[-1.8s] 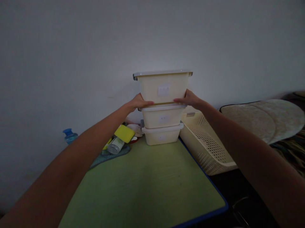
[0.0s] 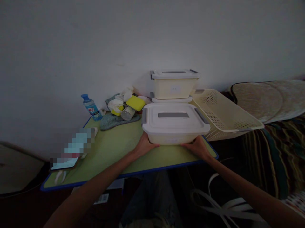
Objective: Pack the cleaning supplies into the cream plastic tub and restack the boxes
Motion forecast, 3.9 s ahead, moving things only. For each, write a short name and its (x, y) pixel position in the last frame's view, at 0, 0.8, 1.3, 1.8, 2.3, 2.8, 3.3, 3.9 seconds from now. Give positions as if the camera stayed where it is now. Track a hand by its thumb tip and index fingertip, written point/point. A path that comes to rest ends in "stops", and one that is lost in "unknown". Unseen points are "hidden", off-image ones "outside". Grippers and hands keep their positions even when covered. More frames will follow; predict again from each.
left hand: (161, 144)/(155, 127) (150, 141)/(150, 129) (154, 113)/(147, 104) (154, 116)/(147, 104) (151, 115)/(146, 104) (148, 116)/(147, 104) (143, 117)/(144, 113) (143, 116)/(142, 110)
right hand: (180, 143)/(185, 132) (192, 133)/(189, 130) (192, 111)/(189, 104) (196, 115)/(192, 105) (195, 114)/(192, 105) (195, 114)/(192, 105) (195, 114)/(192, 105) (197, 113)/(197, 110)

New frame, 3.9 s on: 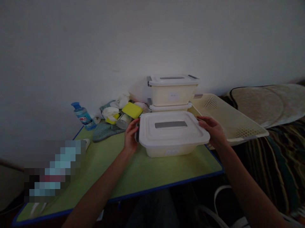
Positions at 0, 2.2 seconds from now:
cream plastic tub: (172, 149) (171, 137)
white lid with grey handle: (172, 127) (176, 77)
left hand: (139, 127)/(138, 120) (152, 71)/(155, 81)
right hand: (198, 122)/(198, 118) (203, 74)/(198, 76)

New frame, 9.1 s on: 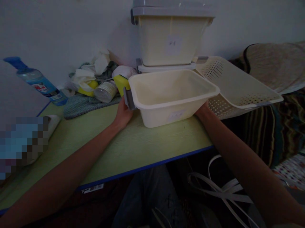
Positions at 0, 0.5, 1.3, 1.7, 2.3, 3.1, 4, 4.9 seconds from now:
cream plastic tub: (172, 98) (176, 96) (181, 93) stops
bunch of grey cloth, white gloves and sponge: (91, 77) (91, 77) (91, 77) (91, 77) (91, 77) (88, 76) (96, 82) (62, 63)
left hand: (142, 103)/(137, 92) (143, 102)/(141, 92) (136, 102)/(137, 101) (101, 95)/(95, 86) (107, 91)/(103, 86) (88, 86)/(77, 80) (102, 86)/(101, 84) (40, 51)/(42, 60)

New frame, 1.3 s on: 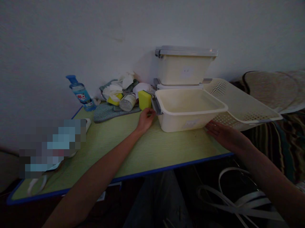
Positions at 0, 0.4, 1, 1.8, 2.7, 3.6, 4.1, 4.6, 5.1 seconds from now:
clear pump soap bottle: (128, 102) (129, 101) (131, 101) (134, 101) (134, 101) (134, 101) (134, 100) stops
bunch of grey cloth, white gloves and sponge: (117, 91) (117, 91) (117, 91) (117, 90) (119, 95) (106, 82) (124, 103) (125, 102) (121, 100)
left hand: (154, 113)/(155, 112) (126, 105)/(123, 98) (131, 102)/(128, 98) (118, 98)/(111, 93) (125, 98)/(125, 97) (97, 74)/(94, 79) (122, 97)/(119, 93) (118, 91)/(107, 77) (130, 95)/(129, 102)
right hand: (215, 123)/(211, 121) (210, 142)/(205, 139) (136, 127)/(131, 123) (140, 115)/(138, 111) (138, 117)/(136, 113) (138, 117)/(137, 114) (138, 117)/(136, 115) (136, 116)/(133, 116) (133, 118)/(127, 120)

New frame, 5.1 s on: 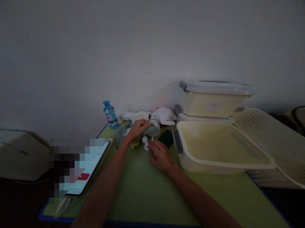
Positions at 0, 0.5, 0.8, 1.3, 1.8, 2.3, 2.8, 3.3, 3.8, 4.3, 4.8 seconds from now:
clear pump soap bottle: (153, 124) (154, 125) (154, 124) (153, 125) (152, 125) (154, 124) (153, 124) (141, 113) (116, 114) (117, 117) (121, 123)
bunch of grey cloth, white gloves and sponge: (143, 132) (144, 135) (140, 141) stops
left hand: (151, 122)/(149, 129) (154, 125)/(150, 123) (154, 128)/(148, 125) (153, 136)/(154, 125) (153, 124)/(151, 122) (152, 131)/(150, 120) (156, 131)/(152, 118) (147, 116)/(141, 106) (117, 109)/(114, 106) (120, 112)/(118, 110) (124, 119)/(120, 115)
right hand: (151, 149)/(145, 149) (156, 128)/(158, 121) (158, 130)/(160, 122) (152, 133)/(160, 124) (156, 133)/(159, 126) (154, 137)/(160, 125) (154, 137)/(160, 124) (154, 139)/(154, 129) (122, 145)/(119, 142) (127, 141)/(130, 137) (134, 140)/(134, 138)

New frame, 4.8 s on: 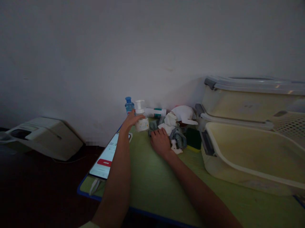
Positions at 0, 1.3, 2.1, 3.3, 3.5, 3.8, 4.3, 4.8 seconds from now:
white bottle with teal label: (155, 113) (153, 112) (155, 100) (170, 142) (173, 149) (175, 160) (175, 167) (174, 166)
right hand: (152, 137)/(151, 135) (155, 114)/(153, 109) (154, 109)/(161, 100) (164, 149)/(172, 130) (165, 159)/(175, 135) (164, 171)/(176, 142) (163, 175)/(178, 142) (164, 175)/(177, 143)

